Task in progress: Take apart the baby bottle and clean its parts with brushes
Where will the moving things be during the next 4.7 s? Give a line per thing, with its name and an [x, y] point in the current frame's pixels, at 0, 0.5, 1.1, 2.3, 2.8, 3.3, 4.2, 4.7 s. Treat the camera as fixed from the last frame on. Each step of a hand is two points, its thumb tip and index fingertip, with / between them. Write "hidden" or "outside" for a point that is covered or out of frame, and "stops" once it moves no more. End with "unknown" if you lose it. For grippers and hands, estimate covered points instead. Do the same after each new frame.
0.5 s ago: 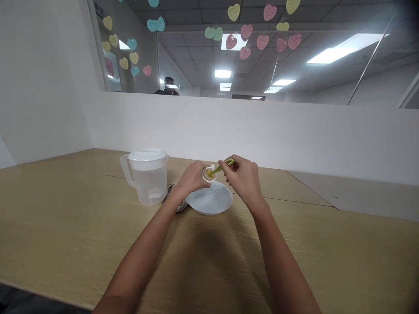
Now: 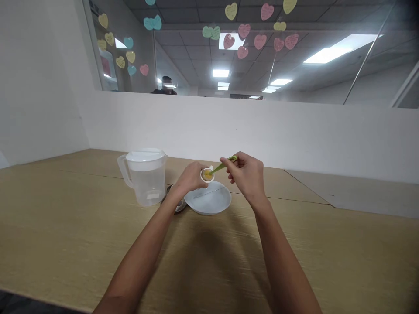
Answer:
clear baby bottle with white handles: [206, 175] [199, 172] [207, 175] [224, 231] [223, 234] [220, 233] [217, 231] [217, 231]
yellow sponge brush with green handle: [220, 167] [320, 149] [275, 164] [263, 168] [251, 174] [241, 193] [239, 201] [239, 203]
left hand: [206, 185]/[207, 178] [200, 180]/[204, 166] [203, 178]/[217, 179] [222, 240]/[238, 221] [219, 241]/[236, 225] [214, 237]/[232, 222] [211, 238]/[234, 220] [169, 152]/[164, 138]
right hand: [222, 160]/[229, 169] [355, 139]/[361, 161] [295, 143]/[296, 153] [274, 153]/[275, 160] [255, 171]/[256, 173] [247, 195]/[248, 195] [243, 215]/[246, 214] [241, 220]/[242, 217]

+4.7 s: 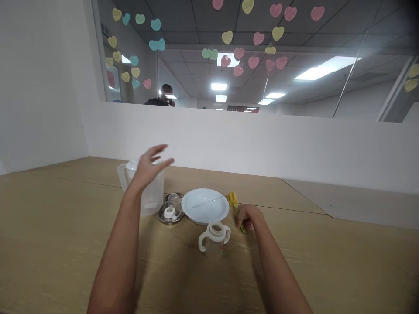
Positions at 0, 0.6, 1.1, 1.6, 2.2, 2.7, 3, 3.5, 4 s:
yellow sponge brush with green handle: [238, 212] [227, 212] stops
thin wire straw brush: [208, 201] [208, 201] [208, 201] [209, 202] [213, 200] [216, 198] [218, 197] [215, 197] [221, 180]
left hand: [169, 161]/[165, 148] [119, 173]/[120, 177] [172, 169]/[172, 172] [179, 202]/[177, 202] [180, 198]/[179, 199] [183, 200]/[181, 199] [181, 200]/[179, 195] [175, 200]/[174, 193] [202, 182]/[202, 185]
right hand: [239, 230]/[241, 228] [238, 221]/[242, 220] [225, 191]/[225, 191] [228, 196]/[225, 197] [233, 190]/[229, 189] [232, 186]/[231, 186] [232, 184]/[230, 181] [224, 185]/[220, 179] [234, 166]/[230, 167]

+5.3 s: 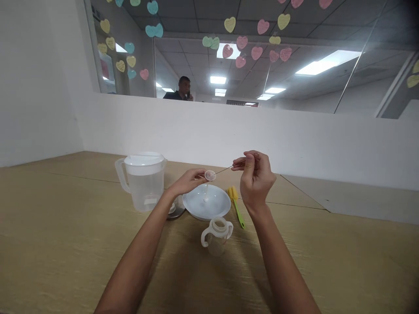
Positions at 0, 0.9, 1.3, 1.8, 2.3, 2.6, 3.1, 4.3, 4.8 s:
thin wire straw brush: [229, 167] [232, 167] [234, 164] [226, 170] [223, 171] [221, 172] [217, 174] [249, 161] [250, 160]
clear straw with disc top and white weight: [208, 182] [209, 183] [212, 182] [212, 182] [212, 174] [213, 174] [213, 174] [206, 179] [211, 181]
right hand: [250, 158]/[244, 157] [255, 157]/[249, 156] [241, 158]/[234, 159] [231, 161]/[226, 165] [226, 164]/[222, 170] [224, 167]/[220, 172] [219, 169]/[216, 177] [267, 153]/[261, 159] [268, 149]/[259, 158]

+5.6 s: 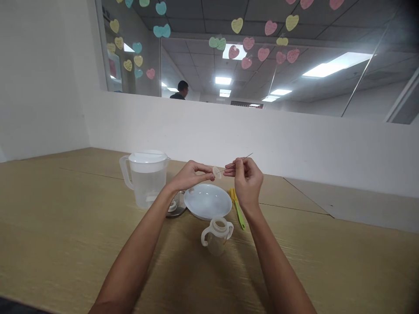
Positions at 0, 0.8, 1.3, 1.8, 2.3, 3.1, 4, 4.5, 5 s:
thin wire straw brush: [232, 167] [233, 172] hidden hidden hidden hidden [264, 157] [235, 182] [215, 199]
clear straw with disc top and white weight: [215, 174] [210, 185] [208, 184] [209, 183] [216, 172] [215, 173] [196, 177] [191, 172] [196, 173]
left hand: [216, 177]/[218, 178] [220, 176]/[220, 181] [216, 179]/[216, 183] [217, 181]/[218, 183] [216, 176]/[218, 178] [215, 177]/[215, 178] [204, 173]/[203, 174] [196, 166]/[197, 167] [200, 168]/[201, 168]
right hand: [238, 159]/[233, 166] [227, 166]/[220, 170] [236, 159]/[231, 160] [231, 161]/[231, 166] [231, 163]/[232, 171] [253, 158]/[253, 164] [296, 158]/[298, 165] unknown

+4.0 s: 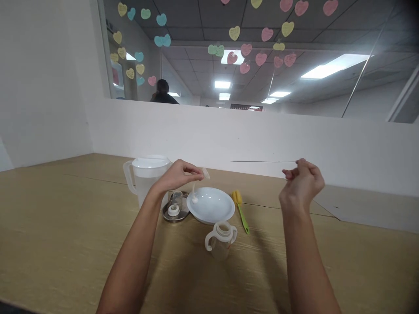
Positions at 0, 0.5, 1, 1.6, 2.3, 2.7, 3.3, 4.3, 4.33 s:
thin wire straw brush: [265, 161] [238, 186] [219, 202] stops
clear straw with disc top and white weight: [198, 181] [194, 176] [198, 177] [220, 191] [209, 198] [210, 206] [218, 203] [230, 194] [230, 194]
left hand: [206, 177]/[205, 177] [199, 170]/[199, 171] [203, 172]/[204, 172] [225, 185]/[227, 187] [206, 200]/[207, 200] [206, 208]/[207, 207] [218, 205]/[219, 205] [233, 188]/[234, 188] [232, 189]/[233, 189]

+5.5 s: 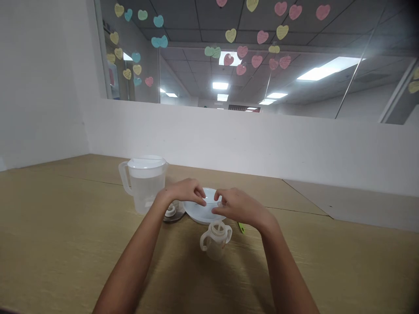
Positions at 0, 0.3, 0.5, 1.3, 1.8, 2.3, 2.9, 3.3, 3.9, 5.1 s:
clear straw with disc top and white weight: [219, 220] [218, 228] [217, 229] [220, 220] [220, 220] [220, 220] [220, 220] [220, 220] [220, 220] hidden
white bottle collar with nipple: [170, 210] [170, 210] [169, 210] [187, 191] [210, 171] [223, 156] [231, 151] [236, 154] [235, 161] [229, 214]
left hand: [205, 205]/[206, 201] [176, 203]/[176, 201] [171, 207]/[172, 205] [186, 191]/[187, 191] [203, 178]/[205, 180] [198, 172]/[199, 177] [220, 179]/[220, 155] [224, 177]/[223, 158] [223, 178]/[227, 165] [210, 242]/[218, 226]
right hand: [214, 210]/[216, 205] [212, 224]/[216, 214] [210, 227]/[215, 215] [202, 192]/[207, 188] [198, 184]/[194, 187] [198, 177]/[190, 187] [220, 165]/[210, 167] [229, 164]/[217, 169] [222, 167]/[216, 168] [224, 214]/[222, 212]

